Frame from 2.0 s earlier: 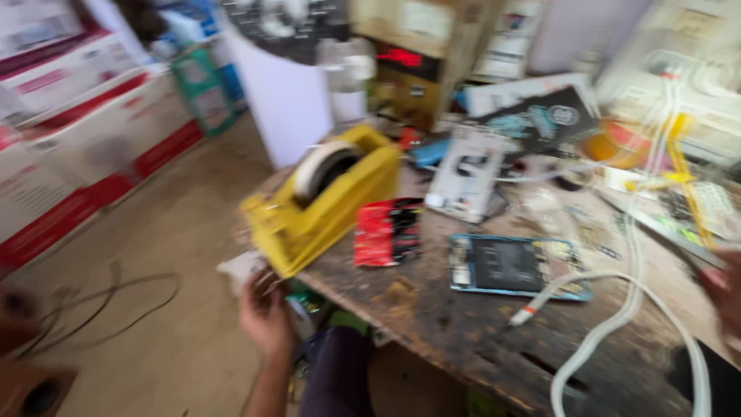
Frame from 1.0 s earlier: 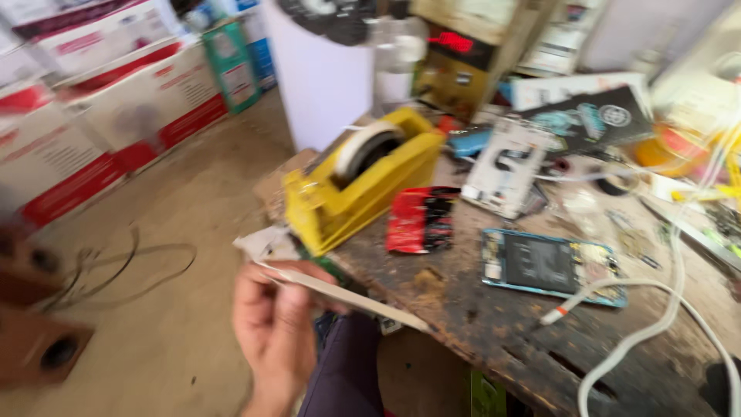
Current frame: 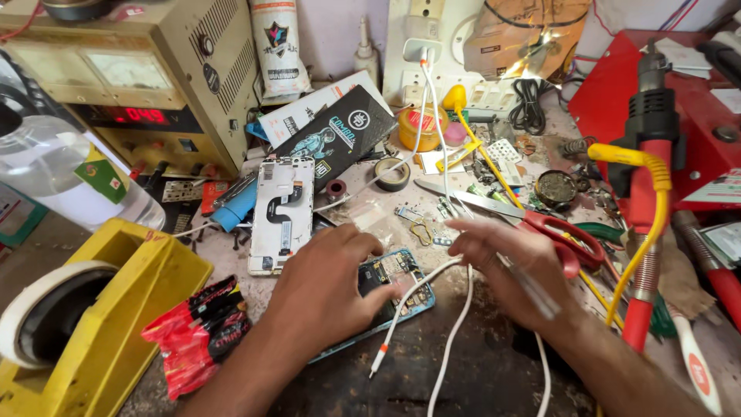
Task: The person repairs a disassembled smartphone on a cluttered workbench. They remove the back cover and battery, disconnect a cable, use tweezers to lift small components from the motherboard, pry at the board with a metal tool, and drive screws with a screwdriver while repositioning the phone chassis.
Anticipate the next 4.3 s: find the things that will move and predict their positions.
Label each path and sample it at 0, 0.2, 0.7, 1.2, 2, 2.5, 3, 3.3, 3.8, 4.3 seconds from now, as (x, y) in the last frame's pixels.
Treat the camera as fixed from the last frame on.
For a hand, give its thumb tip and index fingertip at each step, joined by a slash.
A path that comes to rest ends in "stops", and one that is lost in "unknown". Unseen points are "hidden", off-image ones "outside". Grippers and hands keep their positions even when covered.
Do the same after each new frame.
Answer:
metal tweezers: (509, 264) (476, 288) (540, 254) (533, 249) (501, 305) (511, 297) (527, 266) (522, 283) (520, 220) (511, 213)
blue phone chassis with battery: (365, 295) (368, 287) (376, 293) (375, 292) (374, 291) (374, 292) (375, 292) (375, 293) (378, 295) (391, 299)
white charging cable with orange band: (468, 262) (460, 268) (467, 291) stops
left hand: (400, 298)/(378, 252) (394, 327)/(375, 243) (391, 339)/(386, 232) (392, 338)/(389, 226) (391, 340)/(391, 216) (393, 344)/(394, 218) (393, 344)/(400, 220) (393, 345)/(400, 220) (393, 345)/(410, 232) (428, 342)/(420, 255)
right hand: (467, 251)/(457, 230) (448, 297)/(446, 273) (497, 254)/(477, 237) (473, 258)/(465, 245) (454, 291)/(445, 260) (454, 281)/(449, 256) (459, 276)/(468, 253) (453, 282)/(463, 257) (468, 254)/(466, 234) (466, 249)/(463, 233)

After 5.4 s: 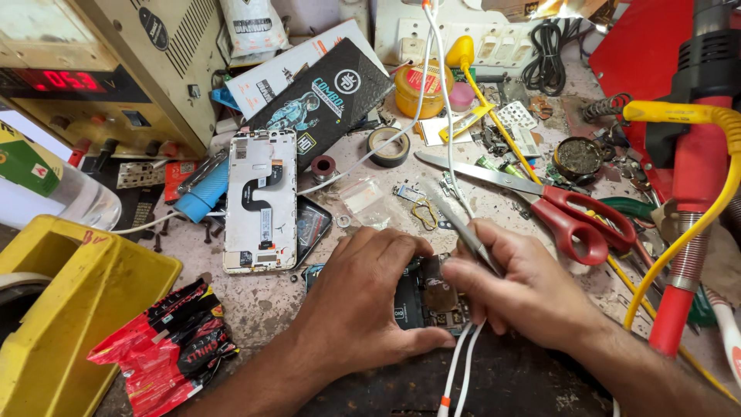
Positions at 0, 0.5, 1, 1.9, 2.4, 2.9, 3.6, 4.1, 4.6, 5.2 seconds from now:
metal tweezers: (465, 229) (470, 225) (484, 215) hidden hidden hidden (469, 261) stops
left hand: (442, 339)/(422, 251) (416, 303)/(424, 283) (420, 296)/(421, 279) (389, 283)/(398, 211) (391, 281)/(401, 208) (389, 281)/(401, 207) (411, 323)/(412, 244) (419, 363)/(417, 241) (426, 333)/(414, 248) (433, 324)/(419, 250)

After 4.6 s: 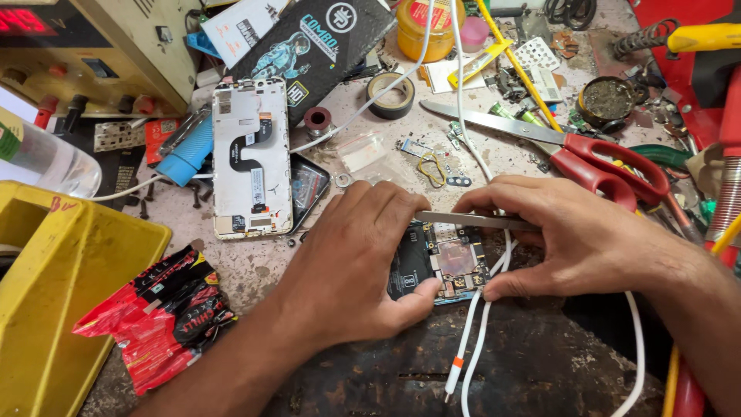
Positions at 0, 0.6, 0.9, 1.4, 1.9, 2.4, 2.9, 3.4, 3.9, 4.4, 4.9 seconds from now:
blue phone chassis with battery: (403, 264) (407, 267) (406, 264) (398, 264) (413, 260) (414, 260) (406, 261) (409, 261) (411, 262) (355, 270) (406, 264)
left hand: (434, 295)/(420, 207) (441, 285)/(426, 208) (439, 282)/(421, 198) (426, 289)/(416, 191) (444, 282)/(429, 164) (443, 283)/(422, 161) (422, 272)/(421, 175) (432, 281)/(404, 170) (433, 274)/(407, 165) (455, 270)/(441, 169) (424, 276)/(426, 180)

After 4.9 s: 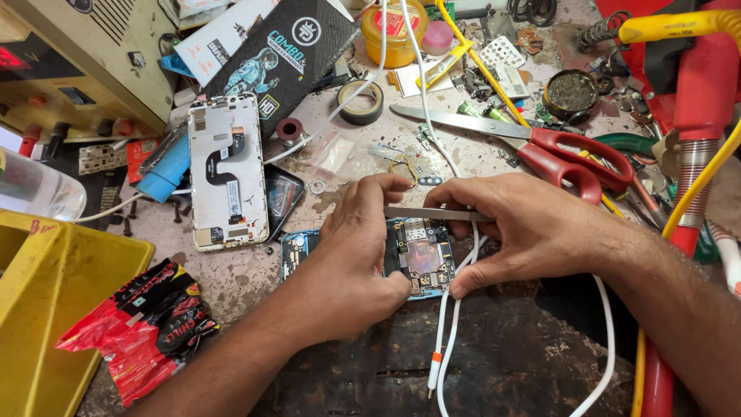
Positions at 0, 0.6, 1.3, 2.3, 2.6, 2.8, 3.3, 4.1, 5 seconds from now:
metal tweezers: (442, 214) (439, 214) (437, 215) (441, 215) (437, 215) (439, 209) (443, 215) (450, 214) (459, 143)
phone motherboard: (424, 255) (424, 255) (424, 255) (424, 255) (424, 255) (424, 255) (424, 255) (424, 255) (437, 179)
left hand: (400, 274)/(397, 181) (407, 275)/(383, 165) (407, 277)/(370, 158) (406, 280)/(389, 170) (388, 270)/(388, 178) (385, 302)/(385, 176) (394, 277)/(379, 169) (395, 253)/(367, 167) (404, 216)/(408, 201)
right hand: (454, 300)/(421, 204) (457, 302)/(421, 203) (452, 297)/(434, 204) (448, 302)/(437, 206) (449, 295)/(440, 206) (449, 289)/(439, 203) (451, 288)/(424, 211) (462, 286)/(432, 214) (482, 155)/(469, 159)

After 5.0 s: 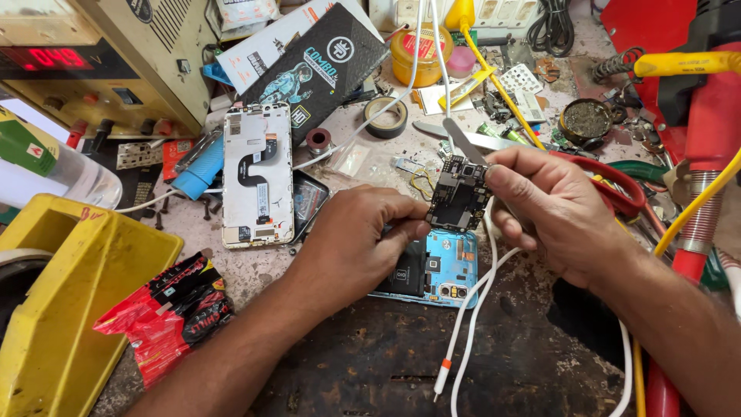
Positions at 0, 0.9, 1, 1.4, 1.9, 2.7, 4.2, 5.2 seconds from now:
metal tweezers: (477, 162) (493, 159) (493, 158) (496, 155) (504, 146) (502, 149) (469, 195) (483, 193)
blue phone chassis with battery: (408, 269) (408, 269) (408, 269) (408, 269) (408, 269) (408, 269) (400, 262) (394, 298)
phone motherboard: (459, 195) (456, 192) (457, 191) (458, 187) (459, 185) (454, 187) (435, 203) (443, 216)
left hand: (423, 228)/(426, 215) (415, 220)/(418, 210) (415, 218)/(418, 209) (417, 212)/(417, 205) (419, 205)/(414, 203) (414, 205)/(412, 207) (404, 322)/(403, 210) (372, 353)/(399, 246)
right hand: (499, 175)/(486, 178) (487, 182)/(472, 167) (487, 182)/(473, 169) (490, 177)/(476, 164) (497, 179)/(489, 163) (492, 182)/(484, 166) (477, 214)/(467, 197) (466, 222)/(477, 190)

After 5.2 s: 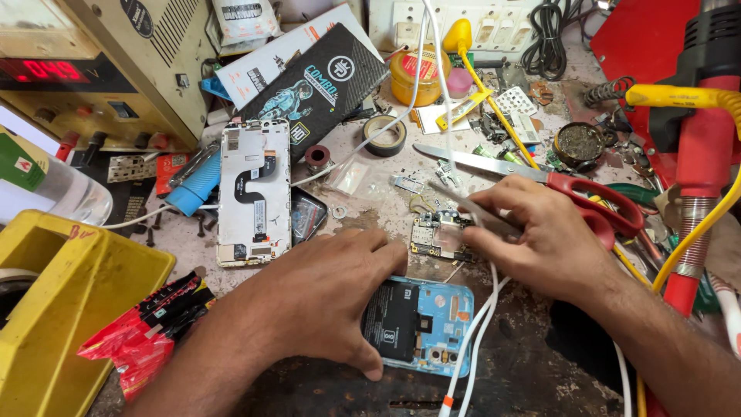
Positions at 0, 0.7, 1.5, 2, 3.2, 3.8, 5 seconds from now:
metal tweezers: (480, 212) (495, 195) (460, 267) (458, 260) (523, 187) (495, 227) (495, 227)
phone motherboard: (441, 235) (447, 218) (442, 239) stops
right hand: (464, 241)/(475, 209) (475, 218)/(479, 210) (464, 281)/(458, 257) (469, 276)/(461, 250) (517, 203)/(512, 175) (484, 176)/(476, 144) (501, 184)/(506, 168)

